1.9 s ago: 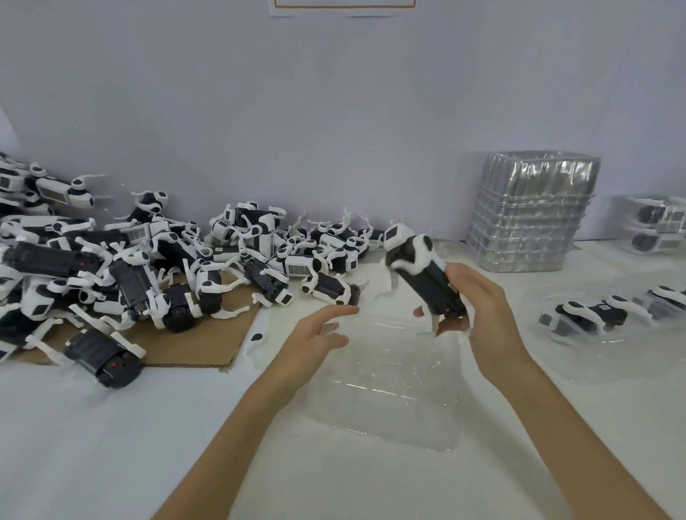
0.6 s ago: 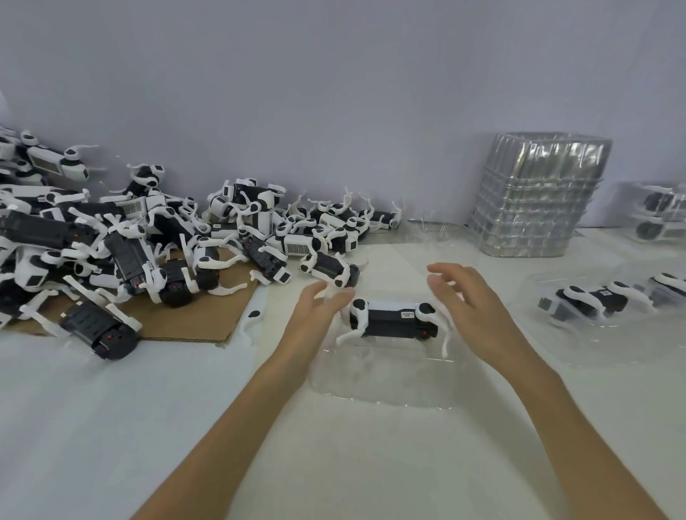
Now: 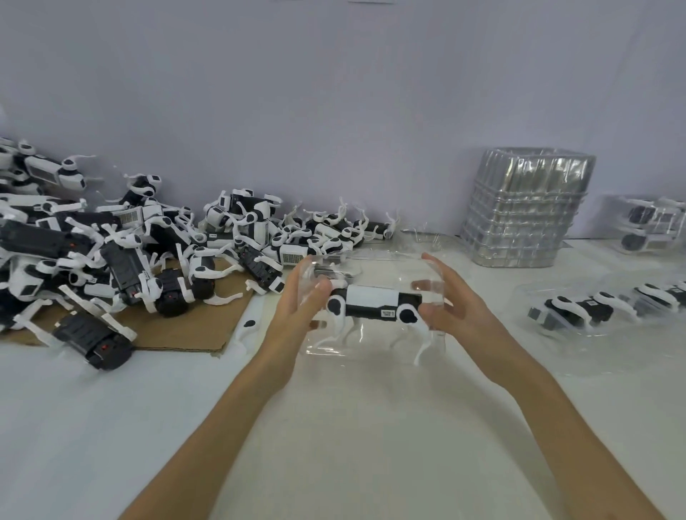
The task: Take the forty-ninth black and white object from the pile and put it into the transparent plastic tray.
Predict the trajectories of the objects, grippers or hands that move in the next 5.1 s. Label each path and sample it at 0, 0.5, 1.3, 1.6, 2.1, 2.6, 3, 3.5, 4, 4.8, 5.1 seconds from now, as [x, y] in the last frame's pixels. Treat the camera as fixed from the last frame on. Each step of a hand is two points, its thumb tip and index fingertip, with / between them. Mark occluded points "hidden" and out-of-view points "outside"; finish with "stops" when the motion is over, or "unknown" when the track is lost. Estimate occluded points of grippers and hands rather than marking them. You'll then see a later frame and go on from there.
black and white robot dog toy: [373, 306] [382, 302] [376, 298] [382, 318] [378, 317] [378, 318] [372, 297] [358, 319] [368, 315] [368, 275] [375, 314]
clear plastic tray: [373, 311] [379, 308] [376, 306] [380, 336] [374, 333] [377, 334] [369, 317] [352, 338] [363, 334] [367, 273] [370, 330]
left hand: [335, 280]/[320, 250] [353, 297]/[320, 252] [355, 319]/[316, 263] [353, 306]/[322, 282] [359, 324]/[313, 296] [357, 323]/[316, 301] [355, 308]/[320, 287] [333, 299]/[327, 267] [347, 307]/[326, 268] [343, 309]/[290, 233] [328, 301]/[322, 290]
right hand: [420, 308]/[421, 254] [419, 299]/[432, 256] [410, 306]/[428, 271] [401, 313]/[400, 310] [374, 346]/[401, 322] [387, 338]/[397, 321] [401, 297]/[390, 305] [357, 344]/[355, 300] [390, 294]/[385, 264] [400, 303]/[426, 243] [408, 304]/[432, 281]

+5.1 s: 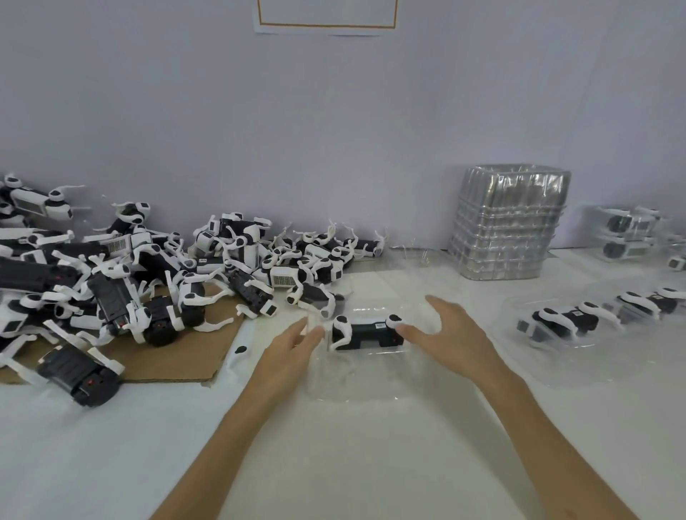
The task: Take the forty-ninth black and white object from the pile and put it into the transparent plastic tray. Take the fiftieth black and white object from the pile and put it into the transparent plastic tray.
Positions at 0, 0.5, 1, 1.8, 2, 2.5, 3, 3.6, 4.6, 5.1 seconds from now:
black and white robot dog toy: [367, 335] [432, 338] [515, 328] [492, 325] stops
clear plastic tray: [362, 352] [432, 357] [512, 350] [489, 344] stops
clear plastic tray: [413, 270] [413, 270] [413, 270] [410, 269] [415, 268] [325, 231] [324, 287] [340, 283] [318, 361] [344, 310]
robot dog toy in clear tray: [564, 322] [564, 322] [592, 315] [585, 313] stops
robot dog toy in clear tray: [646, 305] [646, 305] [667, 300] [639, 300] [639, 300] [639, 300] [639, 300] [639, 300] [639, 300] hidden
left hand: [319, 324]/[314, 313] [301, 318]/[324, 324] [296, 321]/[316, 322] [306, 326]/[321, 327] [306, 325]/[320, 327] [320, 305]/[328, 299] [331, 324]/[333, 329] [249, 302]/[279, 304] [293, 320]/[264, 301] [312, 310]/[283, 273]
right hand: [399, 324]/[423, 298] [367, 353]/[354, 333] [455, 346]/[432, 329] [385, 281]/[392, 252] [414, 292]/[425, 289] [364, 287]/[363, 271] [334, 333]/[340, 328] [385, 325]/[379, 303] [359, 346]/[350, 317] [387, 330]/[392, 260]

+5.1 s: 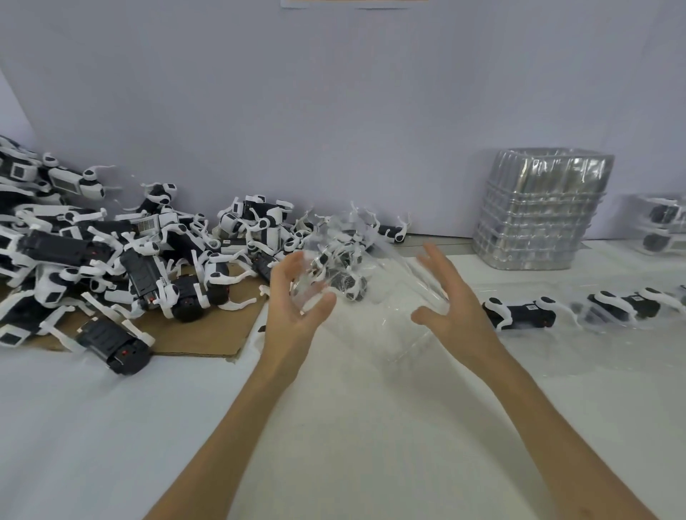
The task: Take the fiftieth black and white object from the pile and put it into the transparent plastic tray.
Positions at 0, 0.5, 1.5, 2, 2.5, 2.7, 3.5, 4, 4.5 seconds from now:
black and white robot dog toy: [341, 281] [341, 281] [341, 281] [341, 281] [356, 280] [363, 271] [347, 295] [399, 273] [380, 286]
clear plastic tray: [370, 292] [350, 294] [360, 370] [363, 381] stops
left hand: [336, 291]/[308, 253] [262, 309]/[261, 294] [329, 300]/[329, 302] [320, 302]/[332, 324] [310, 302]/[324, 305] [310, 292]/[296, 263] [311, 269]/[320, 292] [304, 321]/[327, 305] [308, 286]/[332, 302]
right hand: [411, 315]/[418, 244] [401, 318]/[386, 272] [406, 318]/[397, 300] [376, 282]/[375, 273] [375, 248]/[377, 268] [397, 236]/[393, 258] [363, 323]/[362, 268] [427, 271]/[409, 267] [404, 281]/[389, 291]

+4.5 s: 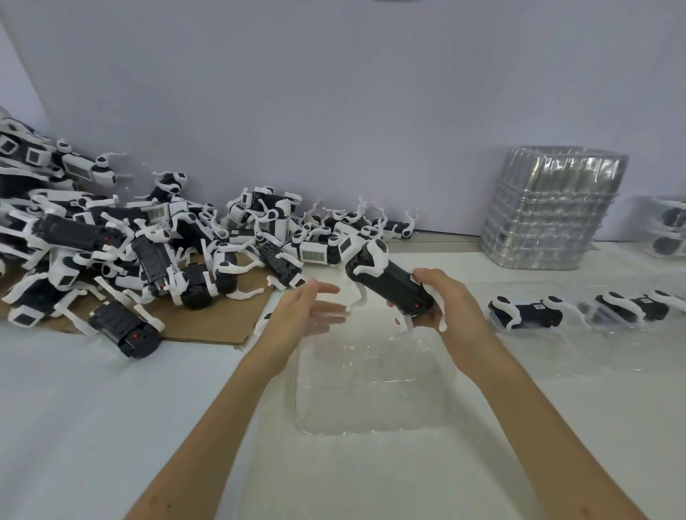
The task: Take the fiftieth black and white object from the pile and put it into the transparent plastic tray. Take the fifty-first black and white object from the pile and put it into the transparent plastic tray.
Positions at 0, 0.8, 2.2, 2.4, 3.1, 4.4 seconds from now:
black and white robot dog toy: [388, 279] [388, 281] [372, 291] [380, 322] [369, 327] [369, 306]
clear plastic tray: [373, 373] [373, 373] [373, 373] [373, 373] [373, 373] [367, 321]
left hand: [316, 277]/[340, 294] [321, 290]/[306, 261] [326, 304]/[328, 296] [319, 294]/[330, 293] [318, 287]/[330, 288] [326, 288]/[329, 272]
right hand: [412, 275]/[397, 284] [413, 273]/[396, 285] [394, 288]/[397, 276] [392, 290]/[393, 283] [384, 301]/[401, 310] [404, 303]/[397, 294]

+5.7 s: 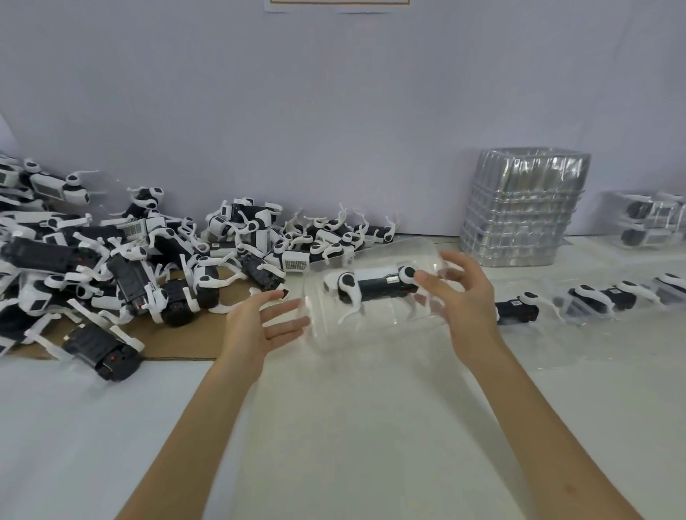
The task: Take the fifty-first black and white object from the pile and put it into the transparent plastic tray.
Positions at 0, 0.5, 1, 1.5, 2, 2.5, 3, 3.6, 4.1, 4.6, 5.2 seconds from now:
black and white robot dog toy: [507, 311] [507, 311] [507, 311] [507, 311] [507, 311] [507, 311] [507, 311] [507, 311] [507, 311] [515, 308] [567, 302]
clear plastic tray: [510, 328] [510, 328] [510, 328] [510, 328] [510, 328] [510, 328] [510, 328] [510, 328] [510, 328] [516, 326] [568, 319]
black and white robot dog toy: [375, 284] [358, 285] [353, 279] [349, 291] [366, 291] [363, 290] [356, 318] [398, 314] [394, 313] [408, 314] [463, 305]
clear plastic tray: [375, 295] [360, 288] [351, 289] [348, 299] [362, 293] [357, 291] [356, 336] [392, 329] [394, 329] [408, 332] [463, 321]
robot dog toy in clear tray: [603, 298] [603, 298] [603, 298] [603, 298] [603, 298] [603, 298] [603, 298] [603, 298] [603, 298] [606, 295] [659, 292]
left hand: [276, 296]/[285, 296] [340, 302]/[318, 286] [329, 300]/[304, 269] [331, 303]/[291, 282] [355, 313]/[306, 279] [351, 311]/[295, 277] [316, 298]/[298, 286] [311, 294]/[325, 294] [262, 292]/[293, 293] [266, 291]/[292, 291] [274, 295]/[293, 296]
right hand: [412, 274]/[435, 254] [395, 286]/[412, 258] [390, 282]/[414, 255] [384, 300]/[408, 264] [373, 331]/[347, 316] [366, 342]/[343, 311] [357, 323]/[354, 325] [331, 352]/[309, 338] [284, 348]/[316, 301] [314, 361]/[343, 306] [378, 331]/[402, 289]

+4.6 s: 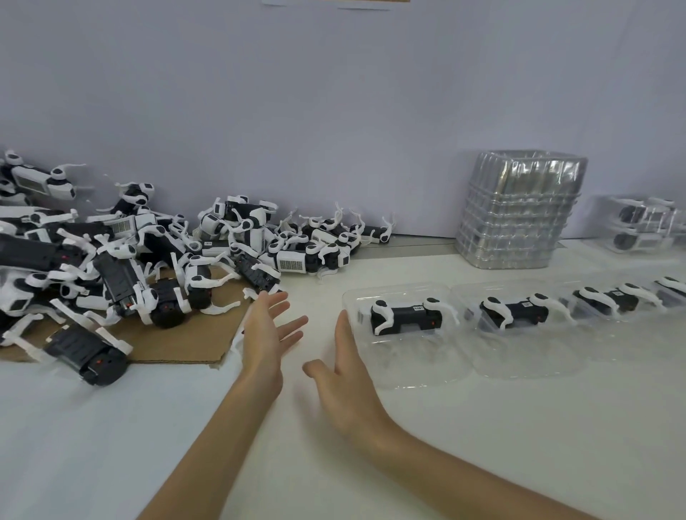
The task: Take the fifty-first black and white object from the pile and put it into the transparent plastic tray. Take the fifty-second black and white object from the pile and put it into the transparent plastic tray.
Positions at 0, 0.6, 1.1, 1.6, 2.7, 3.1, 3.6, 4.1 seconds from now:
black and white robot dog toy: [516, 312] [566, 306] [603, 303] stops
clear plastic tray: [517, 330] [567, 323] [605, 321] stops
black and white robot dog toy: [407, 317] [462, 308] [499, 306] stops
clear plastic tray: [407, 336] [462, 325] [499, 322] stops
robot dog toy in clear tray: [607, 300] [657, 297] [680, 297] [664, 294] [664, 294] [664, 294] [664, 294] hidden
small stack of clear plastic trays: [530, 174] [530, 174] [530, 174] [530, 174] [525, 166] [524, 163] [489, 100] [333, 239]
left hand: [261, 293]/[288, 293] [270, 296]/[289, 297] [270, 296]/[290, 298] [283, 306]/[295, 304] [322, 335]/[334, 320] [323, 335]/[338, 317] [327, 336]/[340, 328] [304, 297]/[320, 296]
right hand: [311, 366]/[340, 309] [376, 335]/[400, 292] [434, 340]/[442, 298] [406, 334]/[395, 307] [489, 182]/[514, 179] [488, 184]/[510, 179] [448, 117]/[478, 108] [341, 288]/[350, 253]

